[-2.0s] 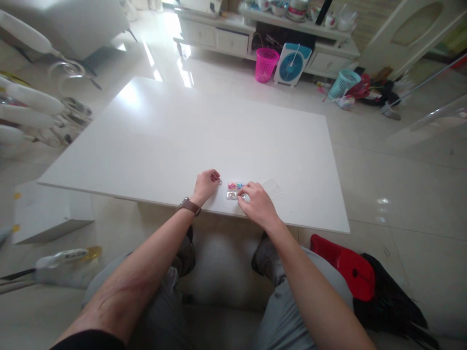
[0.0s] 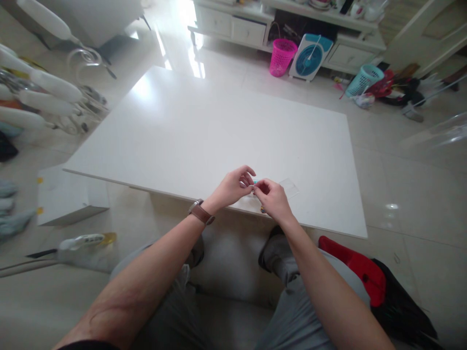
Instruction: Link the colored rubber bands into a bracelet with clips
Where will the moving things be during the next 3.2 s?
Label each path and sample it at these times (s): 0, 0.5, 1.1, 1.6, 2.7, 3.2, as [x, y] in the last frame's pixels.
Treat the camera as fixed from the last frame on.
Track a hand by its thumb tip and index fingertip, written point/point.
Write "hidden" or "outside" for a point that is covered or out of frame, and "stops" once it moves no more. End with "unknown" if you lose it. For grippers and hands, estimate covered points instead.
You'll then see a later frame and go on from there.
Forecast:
clear plastic box lid: [288, 186] [288, 186] [288, 186] [288, 186] [281, 187] [264, 190]
left hand: [254, 188]/[255, 179] [258, 188]/[255, 179] [233, 202]/[234, 204] unknown
right hand: [253, 187]/[253, 191] [257, 188]/[257, 187] [247, 189]/[242, 187] [196, 232]/[200, 211] [276, 193]/[281, 184] [273, 179]/[268, 183]

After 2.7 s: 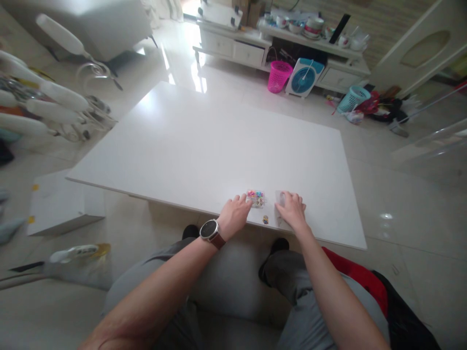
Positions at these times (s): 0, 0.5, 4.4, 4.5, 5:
clear plastic box lid: [282, 198] [267, 202] [259, 204] stops
left hand: [242, 212]/[248, 208] [255, 206]/[271, 190] [249, 217]/[255, 203] [249, 217]/[255, 203] [251, 207]/[254, 203]
right hand: [277, 204]/[281, 195] [275, 191]/[270, 194] [222, 236]/[219, 226] stops

